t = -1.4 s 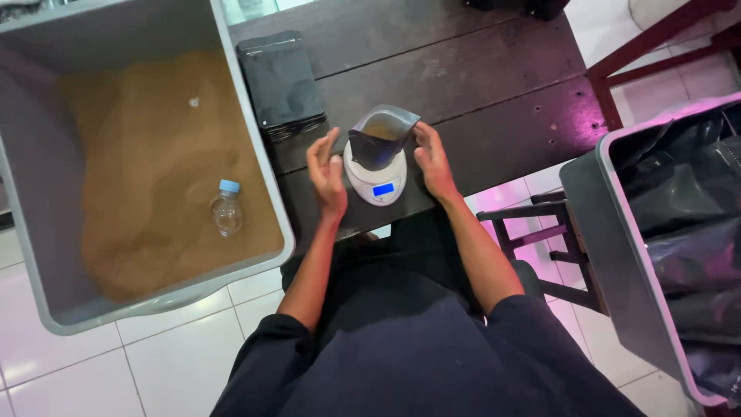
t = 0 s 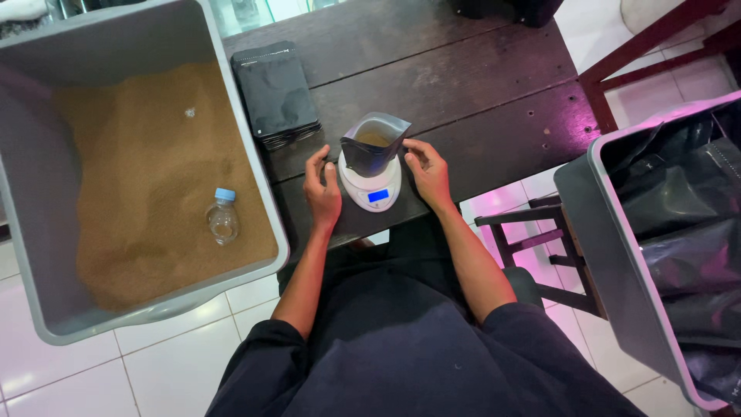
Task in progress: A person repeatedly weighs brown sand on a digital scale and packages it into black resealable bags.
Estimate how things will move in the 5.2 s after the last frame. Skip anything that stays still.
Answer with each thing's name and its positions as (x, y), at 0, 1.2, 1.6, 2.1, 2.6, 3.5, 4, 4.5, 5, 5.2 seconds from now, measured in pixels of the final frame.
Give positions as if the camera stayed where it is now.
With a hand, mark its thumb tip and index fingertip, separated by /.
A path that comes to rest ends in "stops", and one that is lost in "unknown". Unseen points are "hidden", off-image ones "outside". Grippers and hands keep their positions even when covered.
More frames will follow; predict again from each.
black resealable pouch with sand: (372, 145) (317, 137) (254, 154) (238, 171) (246, 156) (364, 124) (382, 142) stops
left hand: (328, 163)/(326, 149) (309, 159)/(309, 156) (273, 178)/(254, 167) (273, 183)/(259, 175) (266, 178)/(249, 166) (341, 149)/(339, 136) (354, 163)/(350, 144) (328, 164)/(328, 150) stops
right hand: (407, 152)/(404, 141) (347, 184)/(364, 136) (285, 193)/(293, 141) (267, 196)/(241, 154) (280, 176)/(274, 123) (366, 167)/(380, 134) (379, 170)/(400, 121) (422, 141)/(419, 130) (417, 144)/(414, 135) (415, 146)/(413, 137)

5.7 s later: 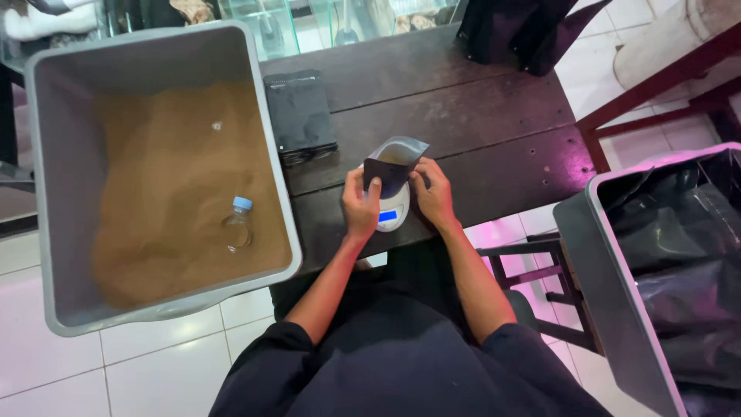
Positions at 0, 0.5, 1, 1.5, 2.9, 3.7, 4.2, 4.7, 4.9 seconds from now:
black resealable pouch with sand: (393, 167) (349, 150) (277, 166) (262, 172) (386, 162) (380, 164) (380, 164) (390, 168) (416, 160)
left hand: (376, 178)/(371, 171) (331, 171)/(333, 173) (277, 186)/(268, 183) (278, 188)/(269, 185) (365, 173)/(361, 158) (329, 180)/(337, 169) (333, 182)/(336, 170) (371, 171)/(368, 166) (398, 160)/(397, 154)
right hand: (411, 169)/(409, 169) (373, 192)/(394, 145) (311, 194)/(318, 145) (295, 195)/(273, 150) (387, 184)/(400, 156) (420, 174)/(417, 160) (415, 178)/(414, 165) (405, 169)/(408, 167) (432, 163)/(434, 163)

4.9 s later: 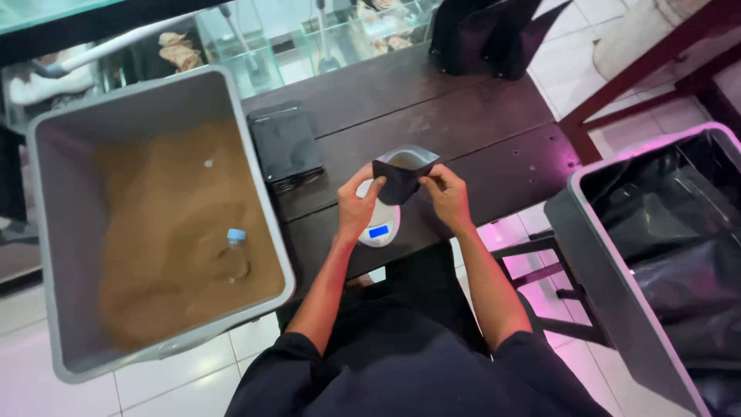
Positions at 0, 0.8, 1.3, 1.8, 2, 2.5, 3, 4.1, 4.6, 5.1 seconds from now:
black resealable pouch with sand: (403, 175) (447, 178) (446, 187) (450, 189) (451, 188) (450, 189) (450, 189) (447, 188) (444, 197) (465, 132)
left hand: (385, 177)/(383, 172) (443, 195)/(439, 169) (445, 184)/(441, 175) (453, 181)/(451, 174) (452, 179)/(451, 173) (444, 181)/(443, 172) (443, 183)/(442, 173) (441, 181)/(441, 174) (436, 213)/(442, 184) (454, 152)/(458, 125)
right hand: (420, 176)/(422, 175) (441, 193)/(449, 180) (448, 186)/(455, 175) (449, 180)/(453, 175) (450, 179)/(455, 174) (466, 180)/(468, 177) (463, 184)/(468, 175) (466, 178)/(472, 179) (435, 213)/(448, 188) (455, 156)/(468, 138)

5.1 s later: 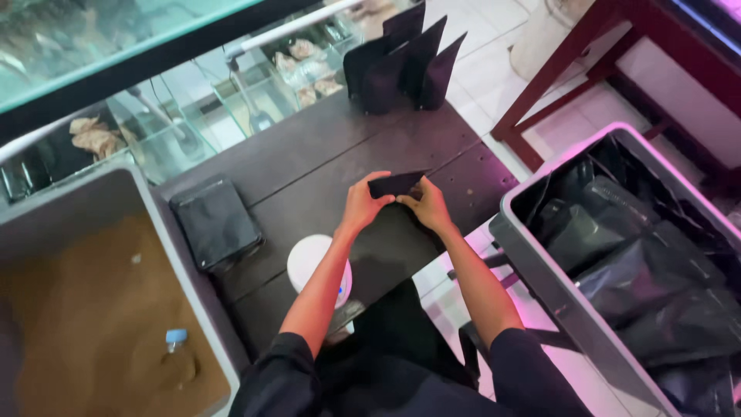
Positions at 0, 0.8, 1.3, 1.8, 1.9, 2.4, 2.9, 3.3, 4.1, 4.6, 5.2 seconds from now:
black resealable pouch with sand: (395, 185) (404, 120) (405, 102) (407, 96) stops
empty flat black resealable pouch: (215, 222) (215, 222) (215, 222) (215, 222) (215, 222) (215, 222) (215, 222) (215, 222) (202, 219) (230, 215) (261, 259)
left hand: (393, 199)/(391, 173) (401, 136)/(389, 121) (406, 122)/(390, 107) (393, 160)/(380, 134) (394, 176)/(386, 150) (405, 207)/(407, 195) (405, 207)/(408, 197) (352, 216)/(345, 199) (278, 285)/(269, 273) (276, 283)/(247, 270) (289, 278)/(286, 267)
right hand: (397, 199)/(405, 180) (423, 141)/(433, 120) (427, 142)/(432, 126) (422, 145)/(426, 129) (417, 152)/(420, 135) (407, 200)/(409, 184) (404, 206)/(403, 193) (361, 203)/(360, 183) (223, 244)/(218, 238) (281, 191)/(276, 186) (280, 314)/(268, 273)

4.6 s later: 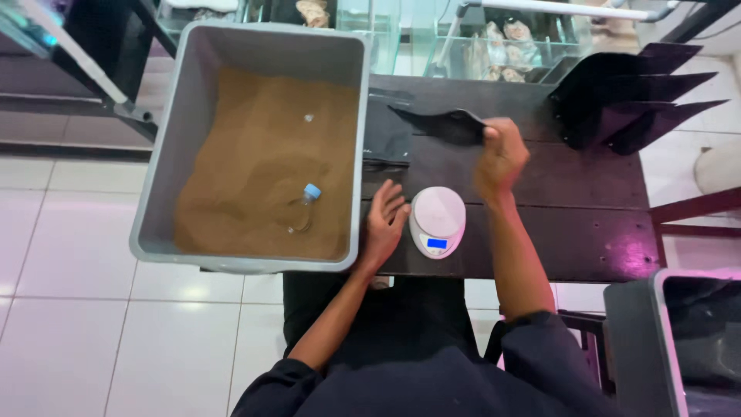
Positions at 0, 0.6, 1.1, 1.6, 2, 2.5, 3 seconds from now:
empty flat black resealable pouch: (440, 124) (444, 174) (439, 188) (421, 182) (399, 187) (442, 186) (429, 175)
left hand: (408, 206)/(390, 181) (429, 208)/(430, 198) (436, 218)/(434, 191) (428, 216)/(424, 188) (425, 221)/(427, 190) (426, 227)/(431, 191) (445, 222)/(434, 181)
right hand: (492, 132)/(480, 125) (425, 228)/(434, 190) (433, 234)/(442, 196) (433, 224)/(434, 196) (437, 218)/(433, 200) (449, 221)/(445, 213) (457, 216)/(449, 222)

